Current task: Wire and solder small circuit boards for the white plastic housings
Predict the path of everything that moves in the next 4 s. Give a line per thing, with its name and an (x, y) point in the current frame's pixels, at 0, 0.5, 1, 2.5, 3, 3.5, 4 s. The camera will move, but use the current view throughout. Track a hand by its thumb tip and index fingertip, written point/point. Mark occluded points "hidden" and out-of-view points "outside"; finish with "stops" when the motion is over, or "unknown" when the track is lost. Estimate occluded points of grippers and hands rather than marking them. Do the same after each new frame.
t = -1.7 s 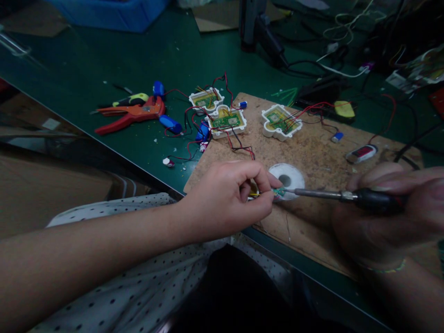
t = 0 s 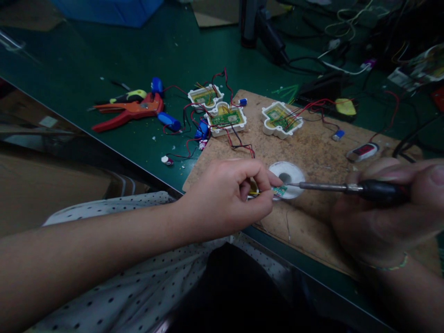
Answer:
soldering iron: (375, 191) (388, 180) outside (381, 70) stops
white plastic housing with circuit board and wires: (253, 191) (253, 189) (252, 189) hidden hidden (240, 191) (237, 192)
small green circuit board: (280, 191) (281, 189) (282, 190) hidden hidden (272, 160) (272, 150)
black heat-shrink sleeve: hidden hidden hidden hidden hidden outside (398, 119)
right hand: (438, 176)/(391, 190) outside/(401, 180) outside outside outside outside (390, 118)/(407, 136)

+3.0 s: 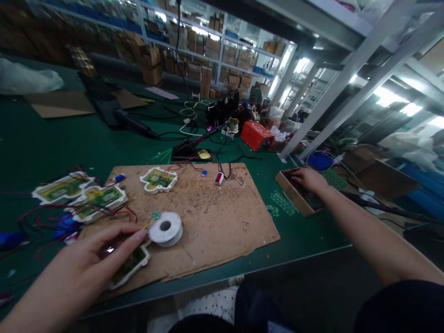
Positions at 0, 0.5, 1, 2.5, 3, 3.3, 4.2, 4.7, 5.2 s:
white plastic housing with circuit board and wires: hidden (126, 262) (117, 267) (115, 250) (119, 250) (117, 251) (126, 246) (125, 243) (109, 250)
small green circuit board: hidden (151, 217) (139, 214) (144, 204) (145, 205) (143, 206) (142, 209) (136, 203) (125, 206)
black heat-shrink sleeve: hidden (294, 174) (185, 177) (153, 193) (152, 194) (153, 195) (145, 197) (141, 195) (137, 200)
right hand: (292, 177)/(292, 173) (292, 171)/(297, 173) (178, 180)/(195, 180) (152, 185)/(144, 191) (152, 188)/(146, 191) (151, 188)/(145, 193) (145, 194)/(148, 197) (143, 201)/(142, 187) (141, 205)/(139, 189)

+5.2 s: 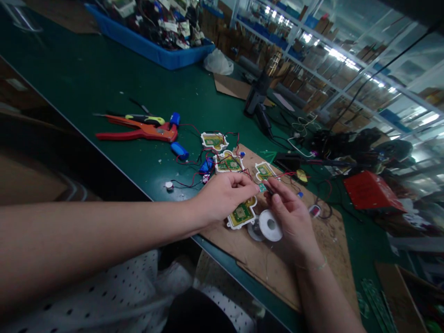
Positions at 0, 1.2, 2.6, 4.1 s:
white plastic housing with circuit board and wires: (241, 214) (233, 217) (245, 222) hidden
small green circuit board: (262, 188) (259, 194) (276, 203) (272, 204)
black heat-shrink sleeve: (268, 188) (266, 197) (267, 207) hidden
left hand: (262, 188)/(256, 197) (257, 196)/(253, 201) (259, 218)/(260, 198) (264, 215)/(256, 211)
right hand: (272, 196)/(271, 180) (266, 204)/(268, 186) (263, 216)/(257, 201) (272, 210)/(272, 219)

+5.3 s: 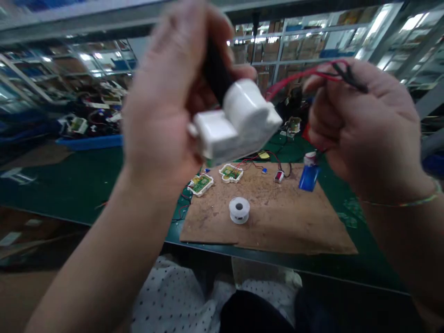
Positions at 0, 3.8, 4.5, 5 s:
white plastic housing with circuit board and wires: (234, 128) (252, 193) stops
bunch of black plastic housings: hidden hidden outside (165, 162)

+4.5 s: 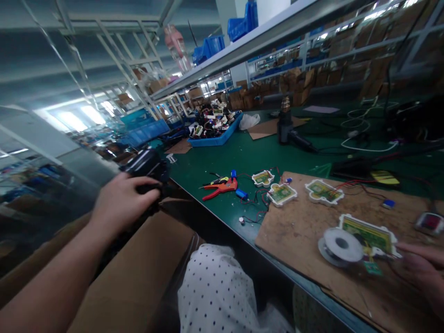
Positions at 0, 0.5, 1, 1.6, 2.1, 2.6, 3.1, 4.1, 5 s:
bunch of black plastic housings: (147, 166) (249, 165) (240, 175) stops
black plastic housing with thin wires: hidden hidden hidden hidden (288, 222) (290, 223) (288, 230) (276, 229) (280, 223)
left hand: (152, 189)/(156, 184) (252, 171)/(251, 165) (251, 165)/(249, 159) (256, 177)/(260, 174) (262, 239)/(266, 244) (297, 242)/(286, 203) (292, 255)/(284, 212) (272, 247)/(275, 209) (273, 237)/(269, 193)

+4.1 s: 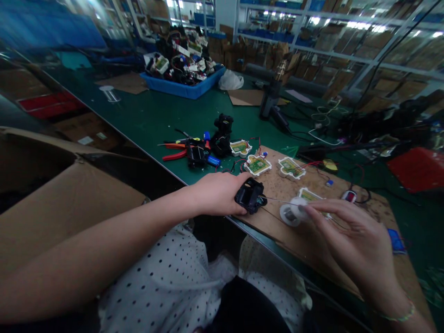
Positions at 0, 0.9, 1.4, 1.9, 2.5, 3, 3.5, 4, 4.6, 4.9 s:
small green circuit board: (320, 225) (320, 225) (320, 225) (320, 225) (320, 225) (306, 209) (304, 211) stops
black plastic housing with thin wires: (250, 196) (255, 188) stops
left hand: (245, 211)/(252, 177) (249, 203)/(252, 160) (268, 180)/(270, 175) (263, 185)/(257, 190) (274, 207)/(286, 208) (274, 196)/(281, 192) (273, 205)/(282, 207) (292, 209)/(296, 208) (299, 215)/(301, 217) (298, 215)/(301, 218)
right hand: (312, 213)/(311, 208) (383, 210)/(397, 203) unknown

